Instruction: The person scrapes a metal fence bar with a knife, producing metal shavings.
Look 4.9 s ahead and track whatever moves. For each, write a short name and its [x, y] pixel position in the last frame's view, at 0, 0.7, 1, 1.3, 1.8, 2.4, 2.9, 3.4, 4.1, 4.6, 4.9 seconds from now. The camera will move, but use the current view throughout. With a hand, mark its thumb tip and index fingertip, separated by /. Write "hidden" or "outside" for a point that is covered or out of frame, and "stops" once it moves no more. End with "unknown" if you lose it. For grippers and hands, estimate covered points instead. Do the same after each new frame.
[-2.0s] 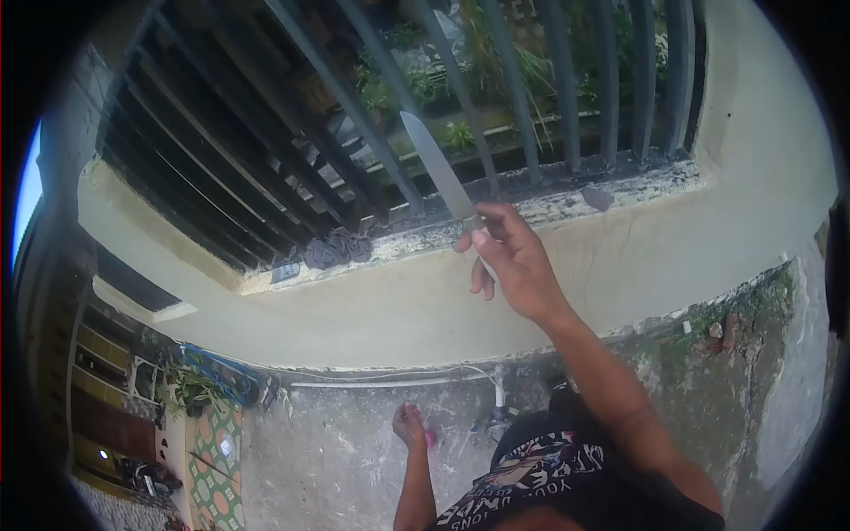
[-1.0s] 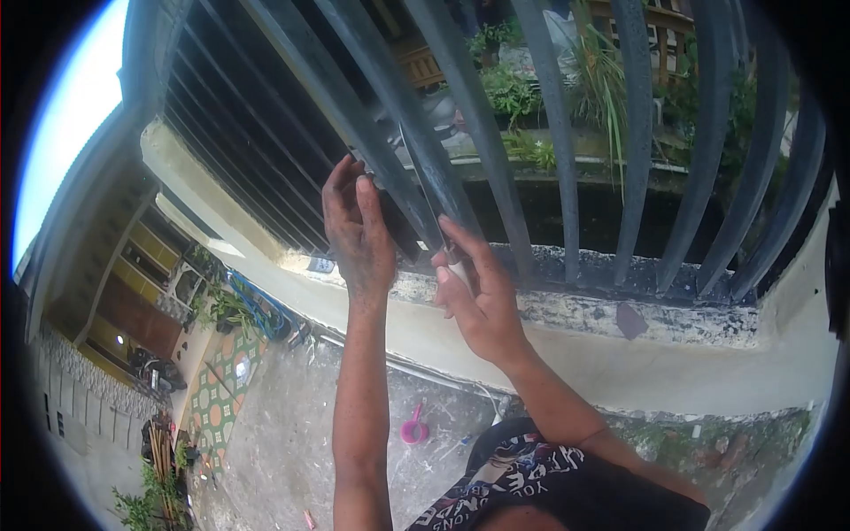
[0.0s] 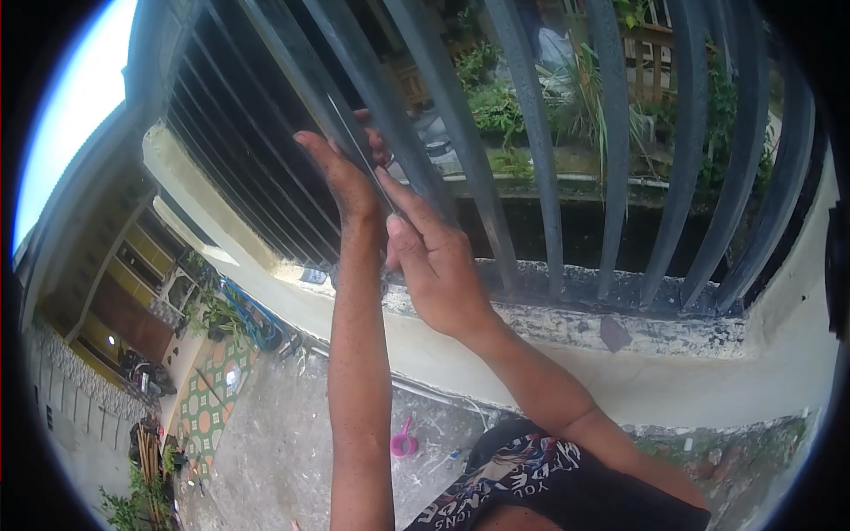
steel knife with a pale handle: [372, 170] [369, 166] [372, 164] [375, 168] [378, 168] [375, 165] [378, 168] [381, 170] [382, 174] [380, 169] [363, 155]
left hand: [296, 133]/[368, 121] [347, 115]/[374, 119] [345, 117]/[371, 123] [349, 116]/[375, 127] [357, 117]/[371, 125] [355, 116]/[375, 134] [358, 116]/[374, 132] [360, 118]/[374, 132] [360, 121]/[373, 130] [362, 121]/[372, 126] [337, 101]/[364, 110]
right hand: [396, 219]/[391, 171] [381, 195]/[374, 165] [380, 194]/[375, 167] [379, 196]/[373, 170] [382, 196]/[374, 164] [381, 192]/[376, 163] [383, 193]/[376, 167] [390, 195]/[378, 169] [392, 199]/[385, 172] [385, 199]/[378, 172] [372, 185]/[366, 158]

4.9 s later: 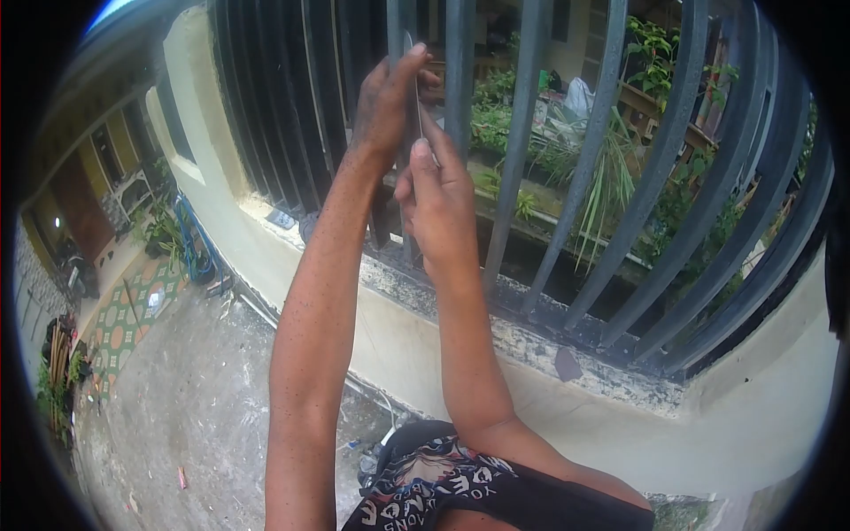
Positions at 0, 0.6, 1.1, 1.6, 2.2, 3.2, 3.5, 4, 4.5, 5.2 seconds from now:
left hand: [421, 53]/[431, 75] [423, 55]/[427, 63] [423, 54]/[428, 78] [421, 57]/[431, 63] [421, 58]/[431, 65] [405, 52]/[435, 58] [414, 51]/[428, 65] stops
right hand: [418, 144]/[415, 118] [422, 146]/[419, 119] [427, 148]/[417, 122] [427, 150]/[419, 123] [428, 154]/[422, 128] [418, 149]/[421, 112] [424, 137]/[427, 102] [421, 143]/[421, 109] stops

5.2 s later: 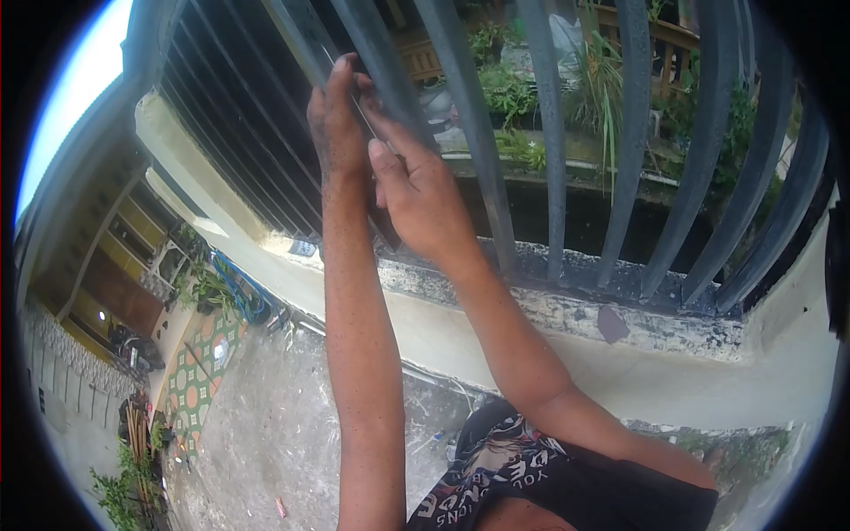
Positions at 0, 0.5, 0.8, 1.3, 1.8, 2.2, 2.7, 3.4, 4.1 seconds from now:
steel knife with a pale handle: [363, 117] [364, 117] [361, 115] [361, 115] [354, 108] [356, 96] [355, 101] [361, 104] [362, 105]
right hand: [377, 146]/[369, 111] [373, 142]/[370, 104] [367, 144]/[365, 103] [367, 142]/[365, 108] [358, 134]/[359, 102] [358, 126]/[361, 93] [358, 128]/[357, 102] [364, 129]/[361, 106] [367, 132]/[360, 113]

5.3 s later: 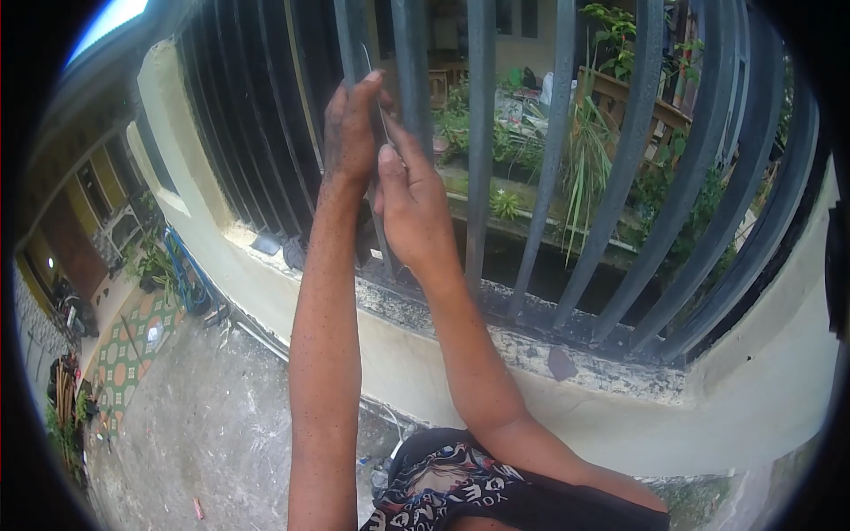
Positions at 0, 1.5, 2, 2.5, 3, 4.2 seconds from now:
steel knife with a pale handle: [382, 122] [379, 107] [383, 109] [378, 99] stops
left hand: [370, 79]/[385, 87] [363, 55]/[383, 59] [364, 55]/[381, 59] [361, 47]/[381, 61] [363, 47]/[384, 61] [370, 41]/[387, 67]
right hand: [383, 149]/[379, 127] [382, 135]/[380, 108] [382, 136]/[376, 109] [376, 128]/[380, 92] [382, 129]/[377, 98] [378, 121]/[383, 86]

